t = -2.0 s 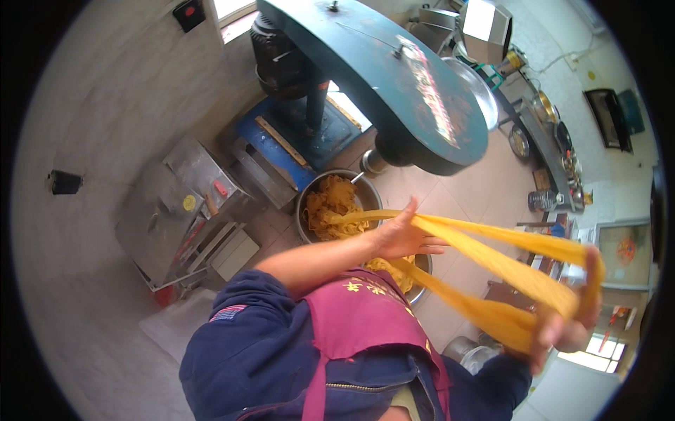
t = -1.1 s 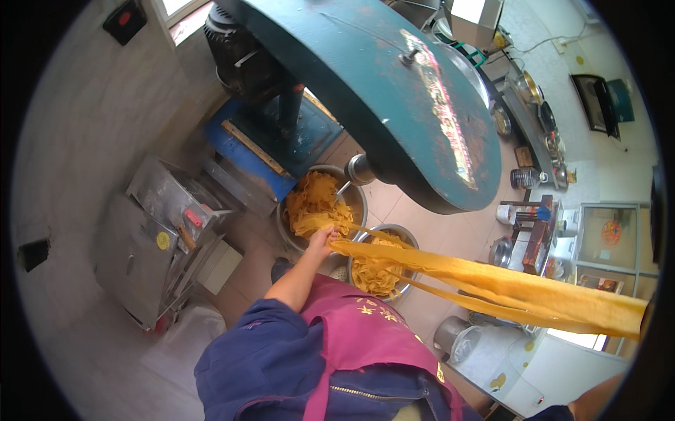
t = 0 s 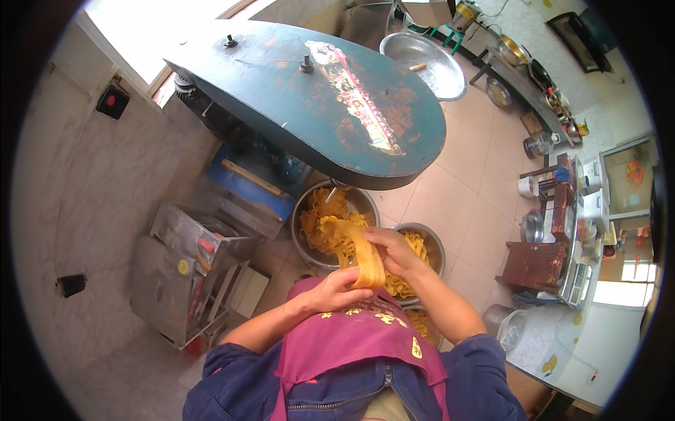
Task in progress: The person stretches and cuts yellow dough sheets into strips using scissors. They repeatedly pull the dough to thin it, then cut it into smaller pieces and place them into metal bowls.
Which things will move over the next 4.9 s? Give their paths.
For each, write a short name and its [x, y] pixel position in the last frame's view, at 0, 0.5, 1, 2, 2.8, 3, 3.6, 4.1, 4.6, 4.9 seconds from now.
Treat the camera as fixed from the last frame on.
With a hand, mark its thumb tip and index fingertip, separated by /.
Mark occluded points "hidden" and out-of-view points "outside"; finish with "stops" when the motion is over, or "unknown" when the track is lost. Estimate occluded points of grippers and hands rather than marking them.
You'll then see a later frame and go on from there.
bunch of long yellow dough strips: [364, 256] [370, 274] [394, 268] [381, 272] [363, 274] [371, 267] [397, 240] [401, 251] [411, 256] [410, 257]
left hand: [368, 290]/[379, 281] [352, 233]/[364, 227] [403, 296]/[435, 259] [303, 254]/[311, 238] [302, 256]/[299, 188] [343, 259]/[353, 192] [411, 267]/[415, 192] [410, 277]/[448, 225] [409, 253]/[452, 231] [410, 263]/[441, 241]
right hand: [368, 233]/[359, 232] [399, 291]/[387, 282] [411, 281]/[387, 280] [506, 244]/[495, 244] [510, 276]/[511, 244] [438, 295]/[448, 246] [389, 263]/[422, 221] [404, 269]/[420, 237] [425, 265]/[440, 245] [411, 280]/[418, 251]

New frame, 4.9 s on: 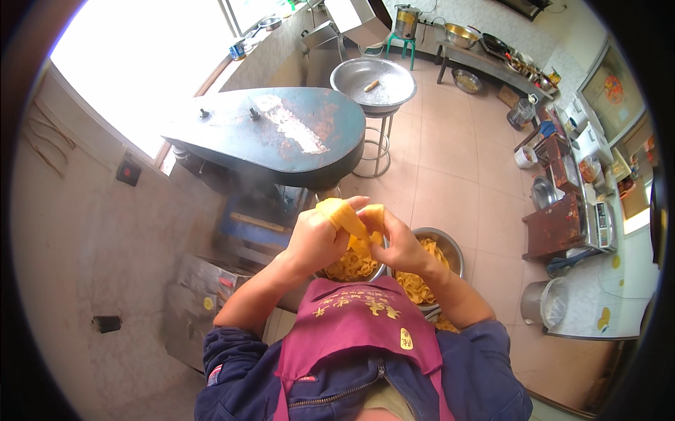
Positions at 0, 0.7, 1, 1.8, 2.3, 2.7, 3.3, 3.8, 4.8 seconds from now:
bunch of long yellow dough strips: [350, 220] [370, 240] [365, 235] [372, 211] [393, 217] [436, 225] [326, 236] [329, 237] [347, 236]
left hand: [349, 223]/[364, 196] [185, 244]/[180, 229] [171, 250]/[165, 237] [373, 242]/[362, 192] [337, 228]/[361, 233] [342, 240]/[347, 236] [321, 240]/[324, 230] [344, 248]/[352, 242] [244, 240]/[235, 211]
right hand: [365, 243]/[361, 216] [534, 209]/[527, 200] [540, 205]/[533, 198] [380, 232]/[365, 196] [373, 219]/[337, 205] [509, 125]/[441, 193] [368, 231]/[361, 228] [343, 224]/[335, 238] [485, 214]/[478, 208]

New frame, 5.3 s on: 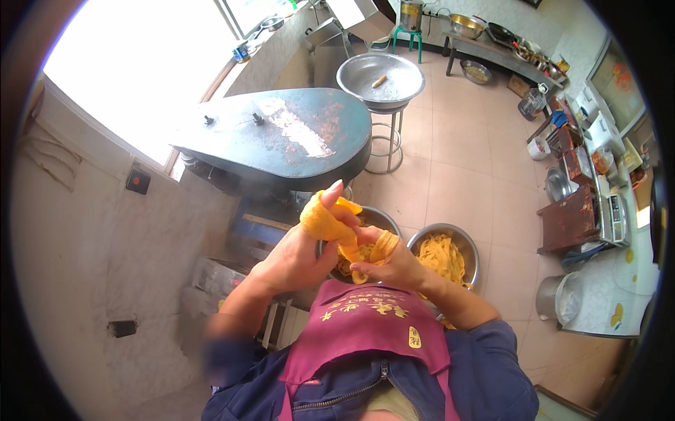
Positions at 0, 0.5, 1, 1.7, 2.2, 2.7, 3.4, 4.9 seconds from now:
bunch of long yellow dough strips: [340, 229] [344, 220] [349, 219] [346, 213] [356, 211] [359, 219] [370, 248] [401, 220]
left hand: [329, 238]/[342, 183] [341, 236]/[337, 168] [346, 237]/[346, 170] [345, 223]/[349, 173] [357, 232]/[369, 207] [346, 227]/[356, 227] [217, 241]/[228, 238] [340, 227]/[353, 226]
right hand: [353, 267]/[348, 233] [364, 250]/[371, 236] [358, 250]/[368, 231] [354, 248]/[358, 224] [365, 236]/[371, 212] [388, 232]/[376, 233] [527, 211]/[515, 206] unknown

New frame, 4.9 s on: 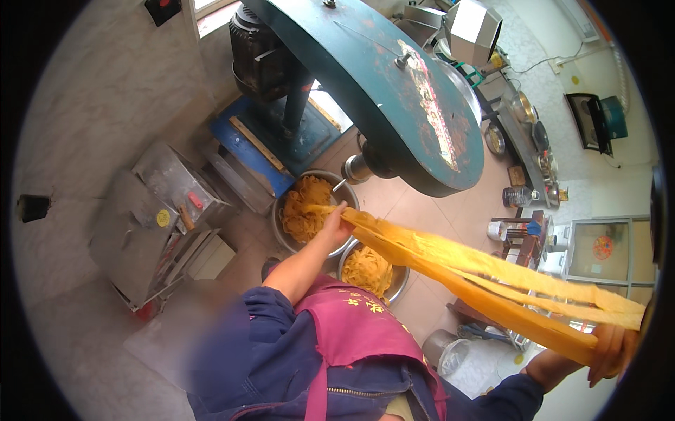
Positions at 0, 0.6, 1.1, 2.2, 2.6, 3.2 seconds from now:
bunch of long yellow dough strips: [475, 272] [489, 268] [456, 250] [439, 245] [438, 238] [412, 262]
left hand: [342, 201]/[353, 207] [361, 202]/[370, 205] [447, 257]/[485, 194] [441, 259]/[476, 220] [444, 256]/[470, 206] [389, 235]/[387, 236]

